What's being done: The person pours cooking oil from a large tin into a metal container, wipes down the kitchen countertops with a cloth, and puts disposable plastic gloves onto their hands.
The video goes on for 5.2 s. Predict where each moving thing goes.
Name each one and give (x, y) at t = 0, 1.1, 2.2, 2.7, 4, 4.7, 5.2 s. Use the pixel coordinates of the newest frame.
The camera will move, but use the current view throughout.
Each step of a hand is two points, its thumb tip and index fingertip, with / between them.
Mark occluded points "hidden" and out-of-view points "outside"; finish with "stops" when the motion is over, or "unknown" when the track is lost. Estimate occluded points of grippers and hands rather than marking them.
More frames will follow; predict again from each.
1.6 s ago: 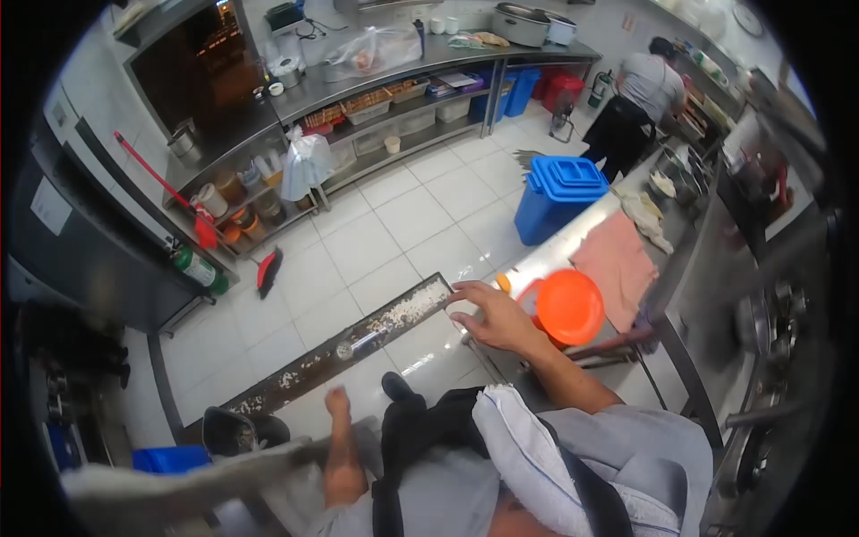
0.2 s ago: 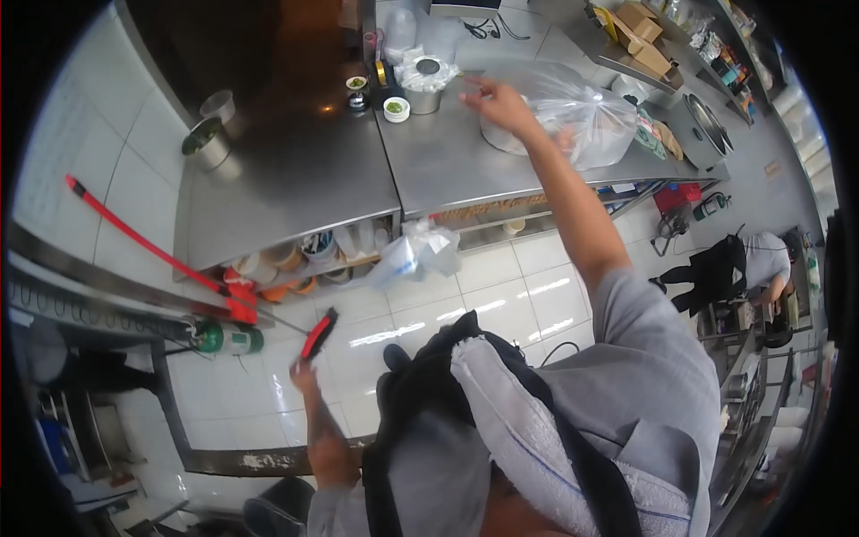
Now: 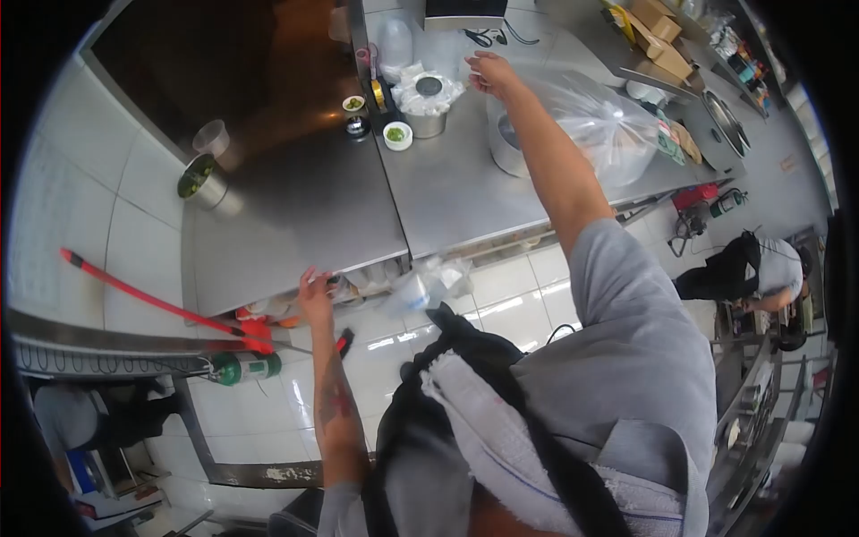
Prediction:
small clear plastic bag: hidden (443, 47) (286, 427) (232, 479) (233, 504) hidden hidden
left hand: (317, 277)/(311, 268) (410, 54)/(435, 59) (300, 436)/(305, 430) (255, 464)/(250, 467) (250, 513)/(253, 511) (288, 533)/(284, 533) (324, 396)/(325, 389)
right hand: (465, 57)/(473, 54) (443, 46)/(439, 46) (304, 427)/(300, 428) (206, 460)/(213, 474) (232, 519)/(232, 521) (284, 459)/(285, 458) (473, 428)/(476, 417)

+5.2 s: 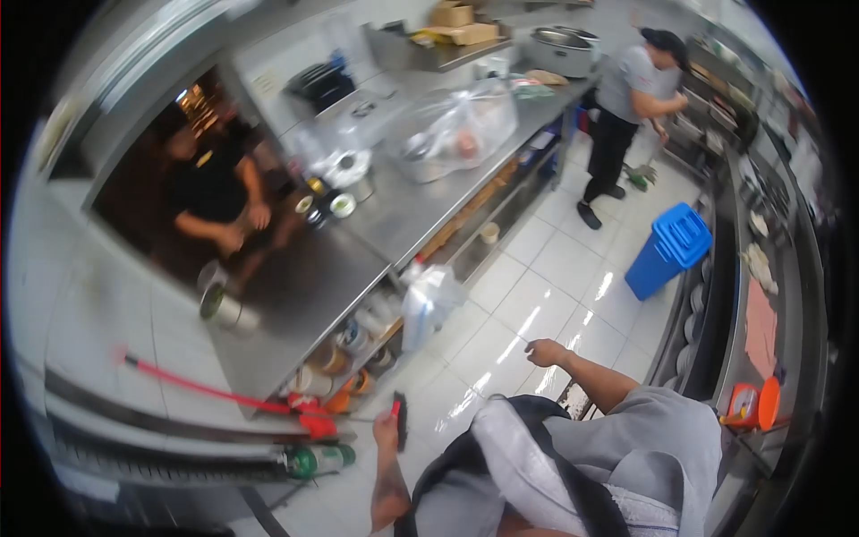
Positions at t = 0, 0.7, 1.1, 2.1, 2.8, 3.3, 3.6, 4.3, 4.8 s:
yellow packet of disposable gloves: (424, 36) (424, 36) (424, 36) (421, 18) (460, 162) (392, 214) (400, 193) stops
clear disposable plastic glove: hidden hidden hidden hidden (448, 131) (389, 117) (375, 136) (377, 173) (386, 181)
left hand: (393, 418)/(392, 414) (454, 317)/(453, 317) (509, 136)/(509, 135) (470, 27)/(468, 25) (466, 152)/(457, 163) (389, 213)/(388, 219) (377, 172)/(367, 185) (384, 191)/(370, 197) (392, 195)/(385, 204)
right hand: (527, 360)/(525, 353) (577, 208)/(575, 206) (565, 115)/(563, 113) (425, 5)/(423, 2) (446, 122)/(448, 127) (375, 99)/(373, 102) (386, 127)/(375, 129) (405, 165)/(399, 161) (403, 174)/(397, 177)

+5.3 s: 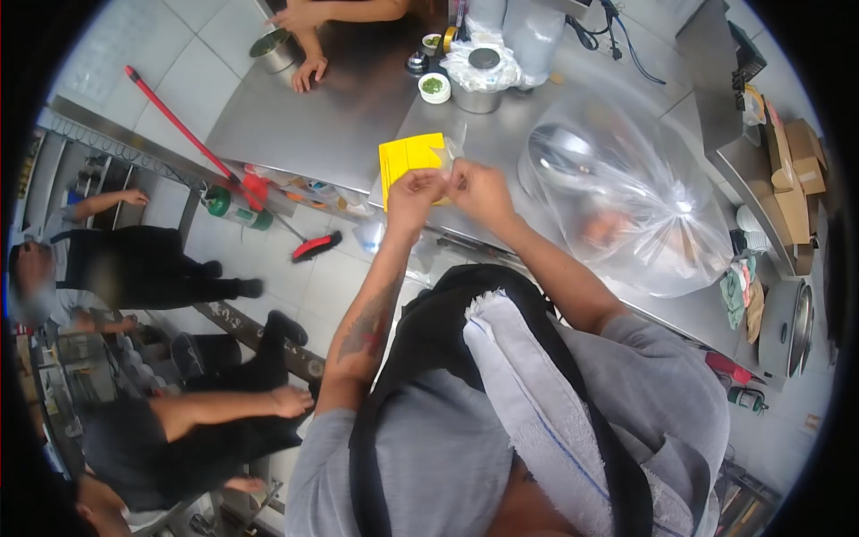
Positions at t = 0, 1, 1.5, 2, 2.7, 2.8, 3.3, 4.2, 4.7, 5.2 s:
yellow packet of disposable gloves: (409, 161) (409, 161) (409, 161) (409, 161) (409, 161) (409, 161) (409, 161) (417, 159) (459, 174) (471, 186)
clear disposable plastic glove: (444, 158) (458, 160) (466, 150) (484, 147) (474, 129) (479, 129) (489, 148) hidden hidden hidden
left hand: (434, 174)/(437, 174) (444, 154)/(443, 152) (516, 179)/(513, 175) (531, 179)/(527, 174) (526, 166)/(523, 161) (526, 167)/(523, 164) (527, 189)/(523, 187) (434, 187)/(414, 163) (426, 170)/(420, 165) (424, 172)/(423, 172)
right hand: (445, 184)/(453, 174) (474, 165)/(475, 148) (498, 133)/(470, 146) (515, 118)/(476, 124) (511, 100)/(465, 109) (509, 100)/(460, 112) (495, 115)/(473, 118) (457, 150)/(456, 144) (466, 157)/(467, 148) (475, 163)/(473, 154)

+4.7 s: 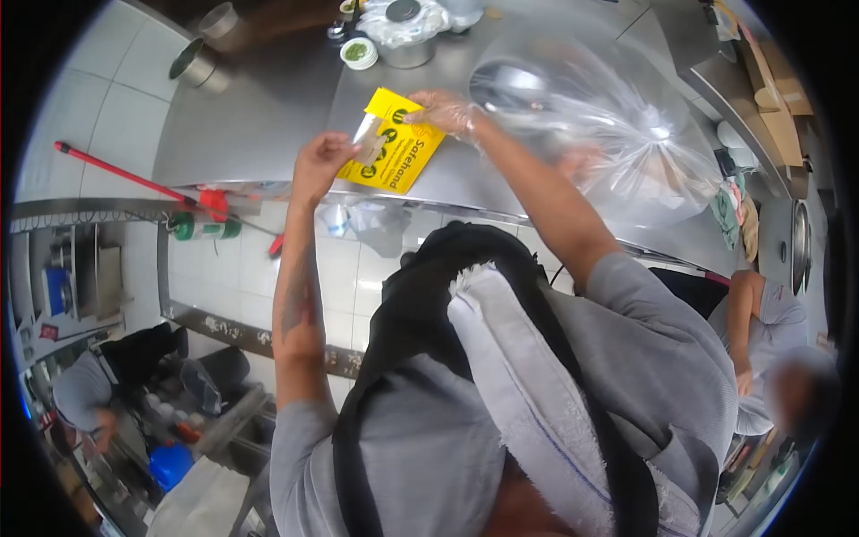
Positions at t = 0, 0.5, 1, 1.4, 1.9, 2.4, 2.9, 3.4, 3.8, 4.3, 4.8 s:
yellow packet of disposable gloves: (395, 141) (411, 150) (402, 149) (413, 154) (393, 141) (427, 131) (414, 139) (414, 139) hidden hidden hidden
clear disposable plastic glove: hidden hidden hidden (380, 140) (348, 104) (398, 94) (342, 91) (211, 316) (189, 406) hidden hidden
left hand: (359, 146)/(353, 141) (358, 148)/(358, 148) (366, 143)/(359, 142) (369, 129)/(367, 131) (301, 86)/(303, 91) (409, 113)/(393, 93) (309, 116)/(302, 100) (217, 341)/(208, 337) (216, 399)/(204, 395) (205, 364)/(202, 363) (167, 375)/(168, 377)
right hand: (402, 120)/(402, 109) (412, 124)/(409, 114) (407, 126)/(405, 108) (404, 128)/(398, 108) (405, 97)/(401, 87) (396, 83)/(396, 79) (300, 68)/(312, 69) (195, 293)/(221, 291) (200, 421)/(178, 388) (185, 383)/(187, 370) (150, 372)/(155, 372)

